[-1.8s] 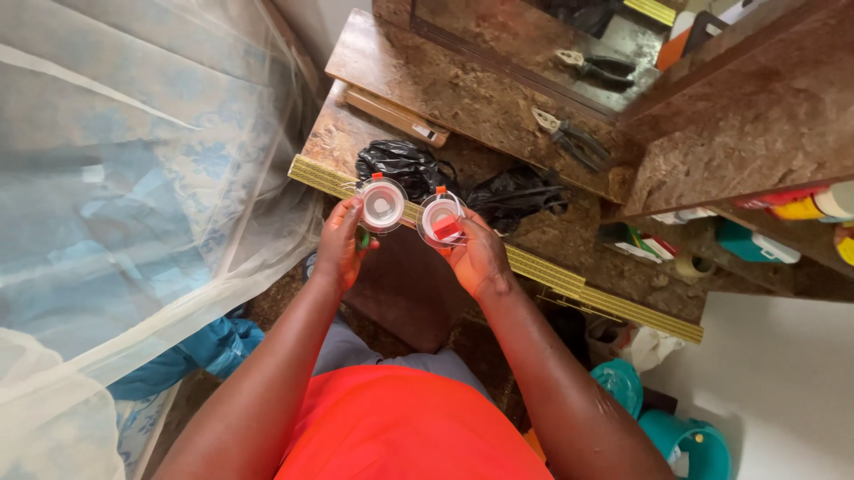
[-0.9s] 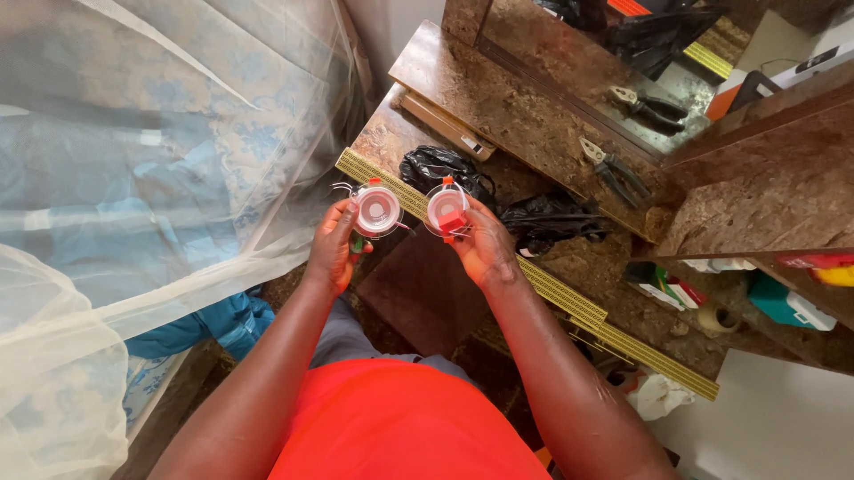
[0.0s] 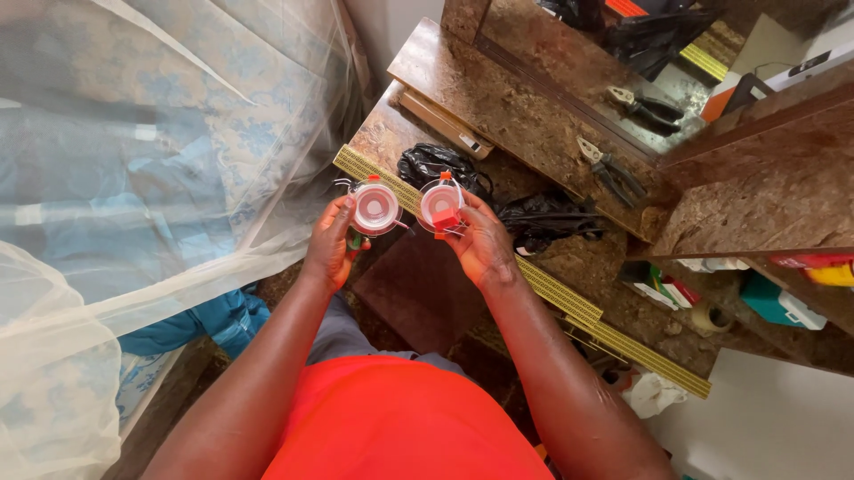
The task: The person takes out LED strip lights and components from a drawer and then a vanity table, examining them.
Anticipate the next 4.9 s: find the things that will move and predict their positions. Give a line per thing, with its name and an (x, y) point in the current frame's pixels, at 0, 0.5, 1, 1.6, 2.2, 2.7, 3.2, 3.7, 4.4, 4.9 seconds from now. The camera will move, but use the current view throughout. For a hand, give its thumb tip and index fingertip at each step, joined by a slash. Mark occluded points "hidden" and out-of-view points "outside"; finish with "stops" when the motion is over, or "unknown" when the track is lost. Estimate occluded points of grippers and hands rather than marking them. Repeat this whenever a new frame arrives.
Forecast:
round white LED downlight with orange clips: (375, 208) (375, 215) (367, 221) (373, 227) (383, 206) (427, 217) (389, 234) (407, 234) (422, 251) (422, 257)
round LED downlight with red block: (442, 205) (443, 204) (462, 184) (460, 192) stops
green tape roll: (355, 240) (354, 245) (346, 251) (350, 255) (366, 238) (425, 254) (473, 239) hidden hidden hidden
small white LED driver box with wires: hidden hidden hidden hidden hidden hidden (401, 209) (414, 205) (434, 222) (471, 239)
left hand: (347, 201)/(358, 199) (346, 204)/(359, 206) (340, 211)/(351, 211) (346, 216)/(358, 215) (354, 191)/(378, 189) (397, 199)/(428, 198) (359, 207)/(392, 208) (379, 206)/(408, 204) (400, 224)/(421, 224) (407, 232)/(418, 231)
right hand: (461, 207)/(456, 189) (462, 205)/(456, 187) (475, 185)/(478, 174) (469, 196)/(473, 185) (467, 213)/(468, 204) (436, 247)/(437, 239) (479, 233)/(490, 233) (476, 228)/(474, 225) (470, 245)/(467, 237) (504, 241)/(501, 232)

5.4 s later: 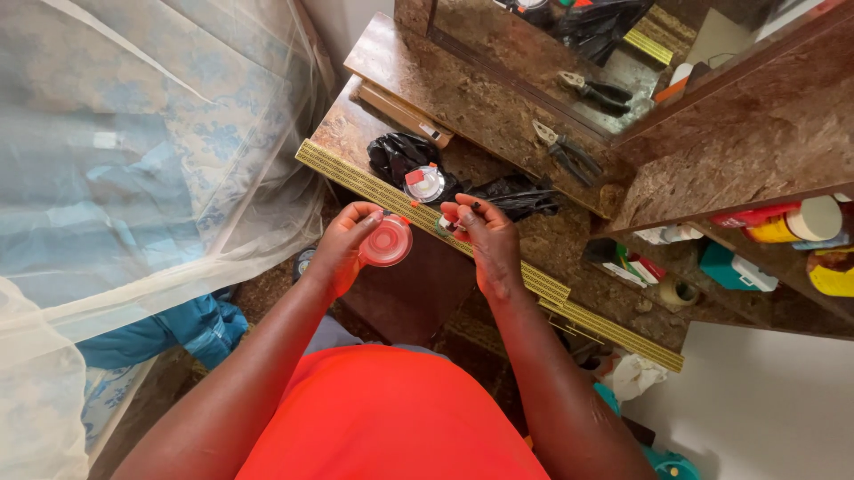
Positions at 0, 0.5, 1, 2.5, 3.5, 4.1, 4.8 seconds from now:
round white LED downlight with orange clips: (384, 241) (385, 241) (388, 242) (368, 195) (286, 244) (302, 261) (309, 263)
small white LED driver box with wires: (446, 224) (444, 251) hidden (418, 205) (333, 223) (337, 226) (341, 229)
left hand: (374, 215)/(380, 211) (377, 216)/(385, 211) (386, 223)/(390, 216) (364, 171)/(367, 167) (275, 215)/(274, 208) (282, 218)/(294, 208) (294, 223)/(305, 213)
right hand: (463, 209)/(458, 197) (447, 215)/(440, 197) (420, 222)/(415, 217) (403, 151)/(381, 162) (312, 199)/(299, 187) (319, 210)/(321, 204) (329, 206)/(329, 200)

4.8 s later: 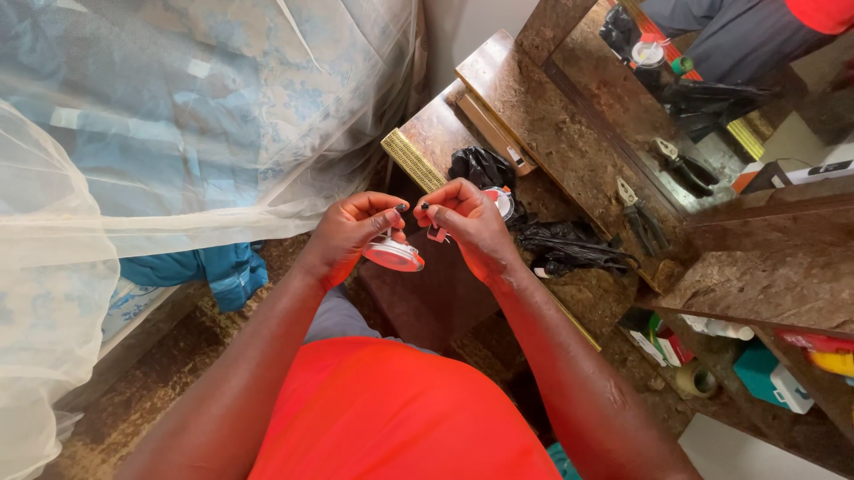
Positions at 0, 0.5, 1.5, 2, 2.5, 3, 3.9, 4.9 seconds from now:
round white LED downlight with orange clips: (392, 255) (402, 258) (403, 267) (399, 260) (405, 246) (405, 247) (408, 250) (410, 259)
small white LED driver box with wires: (436, 233) (434, 232) hidden hidden hidden hidden hidden (459, 257)
left hand: (392, 213)/(402, 205) (398, 213)/(409, 208) (404, 225)/(413, 219) (403, 222)/(410, 216) (410, 223)/(414, 215) (411, 225)/(415, 217) (414, 228)/(417, 221) (422, 228)/(424, 221)
right hand: (433, 207)/(433, 202) (435, 211)/(437, 205) (433, 215)/(438, 209) (431, 226)/(437, 214) (433, 227)/(432, 213) (432, 229)/(432, 216) (433, 232)/(434, 222) (438, 229)/(435, 223)

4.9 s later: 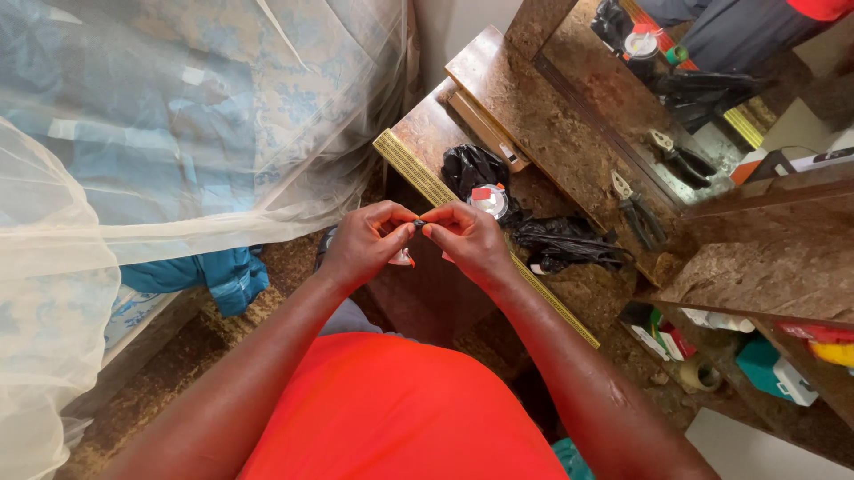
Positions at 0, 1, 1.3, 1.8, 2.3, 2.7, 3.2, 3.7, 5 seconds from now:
round white LED downlight with orange clips: (399, 259) (404, 239) (405, 245) (392, 259) (399, 274) (407, 268) (415, 195) (406, 253) (403, 212)
small white LED driver box with wires: (448, 256) (457, 236) (460, 229) (454, 222) (454, 181) (448, 164) (438, 164) (425, 184) (404, 144)
left hand: (410, 227)/(412, 221) (402, 205)/(414, 199) (409, 209)/(414, 205) (388, 205)/(398, 207) (398, 213)/(410, 220) (407, 216)/(425, 213) (407, 161)/(429, 146) (423, 156)/(428, 154) (392, 101)/(402, 99)
right hand: (427, 228)/(424, 222) (433, 202)/(425, 168) (431, 201)/(418, 167) (459, 184)/(435, 193) (466, 183)/(451, 164) (456, 172)/(456, 162) (445, 172)/(442, 156) (428, 195)/(424, 179) (404, 191)/(410, 167)

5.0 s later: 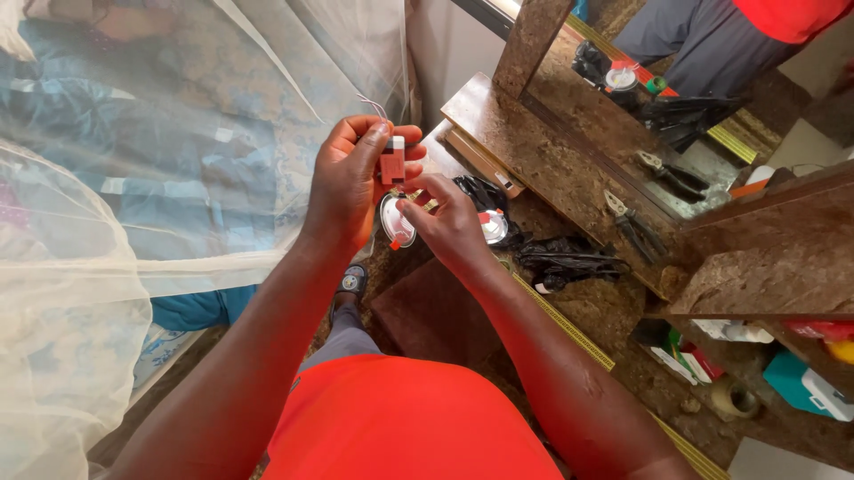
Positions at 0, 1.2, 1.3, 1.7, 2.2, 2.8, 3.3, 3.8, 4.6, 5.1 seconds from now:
round white LED downlight with orange clips: (396, 221) (415, 215) (415, 216) (400, 215) (399, 224) (404, 233) (368, 226) (387, 233) (398, 251) (417, 284)
small white LED driver box with wires: (392, 160) (507, 176) (507, 179) (444, 194) (430, 231) (460, 252) (469, 248) (458, 276) (451, 284) (450, 240)
left hand: (379, 125)/(388, 124) (427, 201)/(420, 190) (425, 202)/(419, 191) (405, 201)/(399, 193) (402, 214)/(398, 202) (396, 224)/(393, 212) (364, 203)/(362, 188) (376, 200)/(369, 181) (360, 204)/(385, 209) (443, 222)/(446, 237)
right hand: (398, 205)/(403, 185) (453, 188)/(449, 179) (452, 190)/(449, 180) (440, 223)/(435, 235) (419, 208)/(414, 209) (430, 222)/(430, 231) (464, 197)/(455, 202) (447, 228)/(435, 215) (431, 236)/(420, 231) (456, 186)/(449, 172)

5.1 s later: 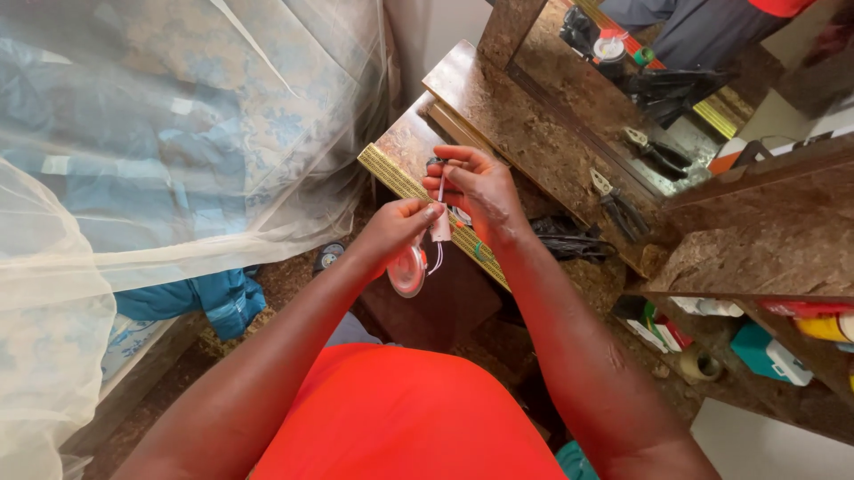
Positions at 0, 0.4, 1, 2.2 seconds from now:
round white LED downlight with orange clips: (407, 269) (402, 254) (404, 263) (469, 292)
small white LED driver box with wires: (440, 224) (419, 202) (421, 208) (493, 247)
left hand: (433, 205)/(436, 220) (407, 189)/(422, 186) (404, 197)/(412, 202) (481, 240)/(493, 238)
right hand: (447, 167)/(439, 152) (446, 226)/(436, 224) (458, 219)/(453, 216) (658, 250)/(655, 247)

